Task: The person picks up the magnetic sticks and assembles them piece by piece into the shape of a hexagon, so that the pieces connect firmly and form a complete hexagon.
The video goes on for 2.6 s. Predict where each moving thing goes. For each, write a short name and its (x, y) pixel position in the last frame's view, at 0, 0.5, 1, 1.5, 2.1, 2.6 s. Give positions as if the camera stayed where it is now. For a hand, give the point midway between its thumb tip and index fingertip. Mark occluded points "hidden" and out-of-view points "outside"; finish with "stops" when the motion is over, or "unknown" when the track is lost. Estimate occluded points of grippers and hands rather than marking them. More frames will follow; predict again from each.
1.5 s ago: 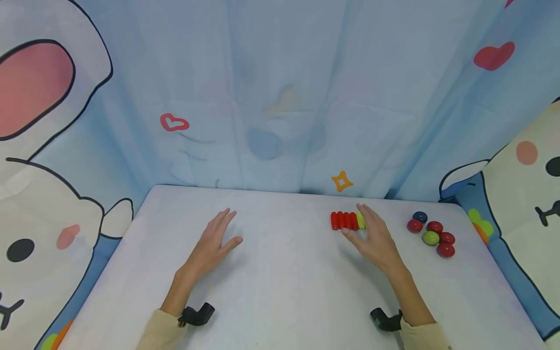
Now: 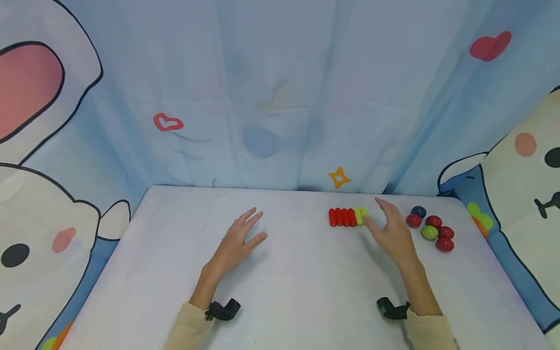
left hand: (281, 221) (289, 226) (301, 227) (314, 225) (337, 220) (351, 221)
right hand: (384, 206) (396, 205) (409, 207) (416, 213) (420, 216) (421, 218)

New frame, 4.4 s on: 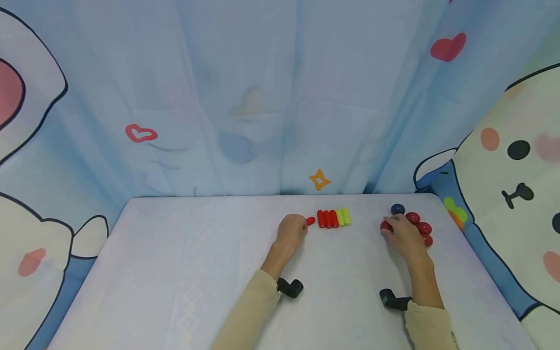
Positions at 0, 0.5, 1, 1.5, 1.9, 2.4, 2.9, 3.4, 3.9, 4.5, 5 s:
red magnetic stick: (309, 222) (304, 224) (283, 228) (271, 226) (261, 229) (245, 229) (241, 228) (246, 230) (250, 231) (255, 233) (262, 237)
red magnetic ball: (387, 227) (387, 227) (387, 226) (377, 212) (370, 210) (361, 208) (351, 207) (340, 209) (329, 213) (305, 226) (293, 234)
left hand: (321, 228) (319, 225) (299, 226) (290, 224) (279, 226) (263, 226) (259, 225) (263, 227) (266, 228) (271, 230) (279, 235)
right hand: (395, 224) (394, 224) (393, 222) (387, 208) (382, 204) (377, 204) (366, 202) (356, 205) (344, 210) (321, 223) (309, 231)

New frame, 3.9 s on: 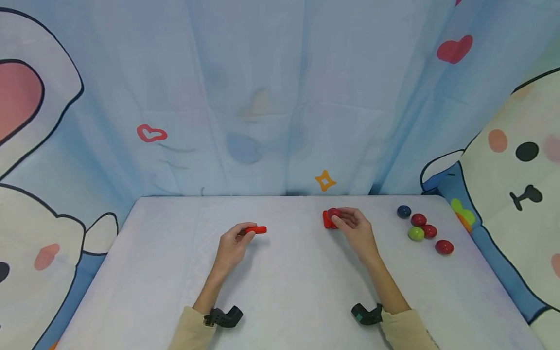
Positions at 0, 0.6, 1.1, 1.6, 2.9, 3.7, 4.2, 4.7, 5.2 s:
red magnetic stick: (256, 230) (261, 232) (268, 237) (271, 237) (272, 248) (260, 249) (257, 251) (251, 253) hidden
red magnetic ball: (334, 214) (311, 226) (299, 234) (295, 237) (288, 247) (270, 250) (265, 250) (261, 250) (256, 250)
left hand: (272, 227) (277, 230) (285, 234) (287, 235) (294, 248) (283, 246) (283, 247) (283, 251) (278, 250)
right hand: (349, 210) (327, 223) (315, 231) (311, 235) (303, 245) (323, 229) (329, 226) (333, 223) (344, 218)

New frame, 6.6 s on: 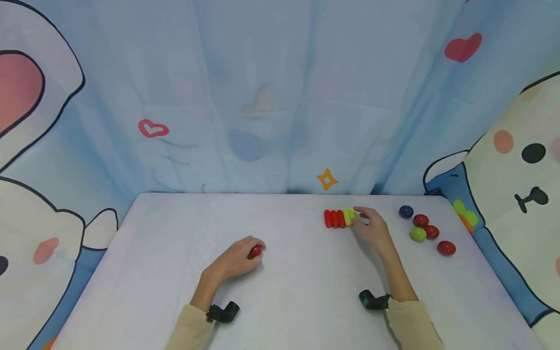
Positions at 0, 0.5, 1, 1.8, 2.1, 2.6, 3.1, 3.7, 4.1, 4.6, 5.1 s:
yellow-green magnetic stick: (353, 215) (354, 215) (357, 215) (362, 216) (363, 209) (317, 212) (285, 235) (272, 250) (271, 251) (269, 248) (262, 247)
right hand: (368, 212) (367, 213) (370, 215) (377, 217) (376, 209) (335, 212) (304, 233) (293, 247) (291, 248) (294, 244) (300, 239)

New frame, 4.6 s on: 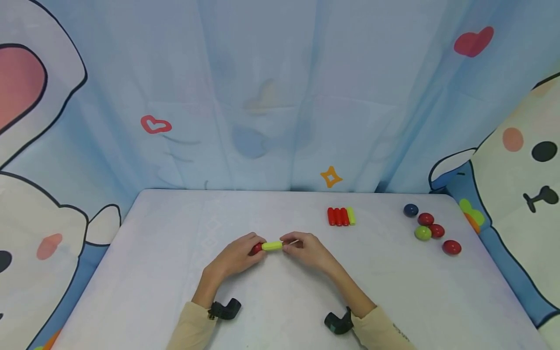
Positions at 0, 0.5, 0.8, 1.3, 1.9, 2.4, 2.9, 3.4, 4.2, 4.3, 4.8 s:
yellow-green magnetic stick: (272, 246) (264, 244) stops
green magnetic ball: (423, 232) (423, 232) (423, 232) (423, 232) (423, 232) (423, 232) (423, 232) (423, 232) (423, 232) (422, 233) (408, 231)
right hand: (297, 243) (303, 237) (308, 234) (315, 228) (339, 213) (357, 208) (398, 204) (432, 210) (438, 222) (434, 225) (418, 228)

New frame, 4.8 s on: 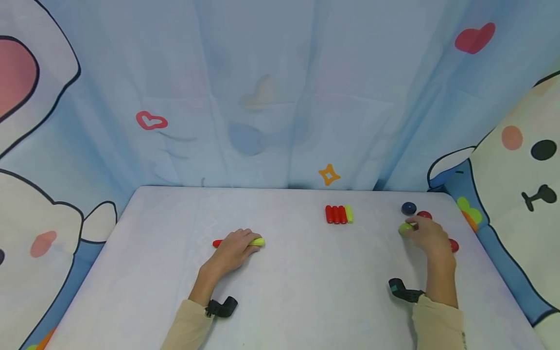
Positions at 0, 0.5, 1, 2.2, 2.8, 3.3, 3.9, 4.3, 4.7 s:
green magnetic ball: (406, 229) (402, 227) (401, 226) (361, 201) (330, 209) (286, 236) (276, 243) stops
right hand: (416, 226) (410, 225) (407, 224) (373, 197) (342, 205) (299, 232) (291, 240) stops

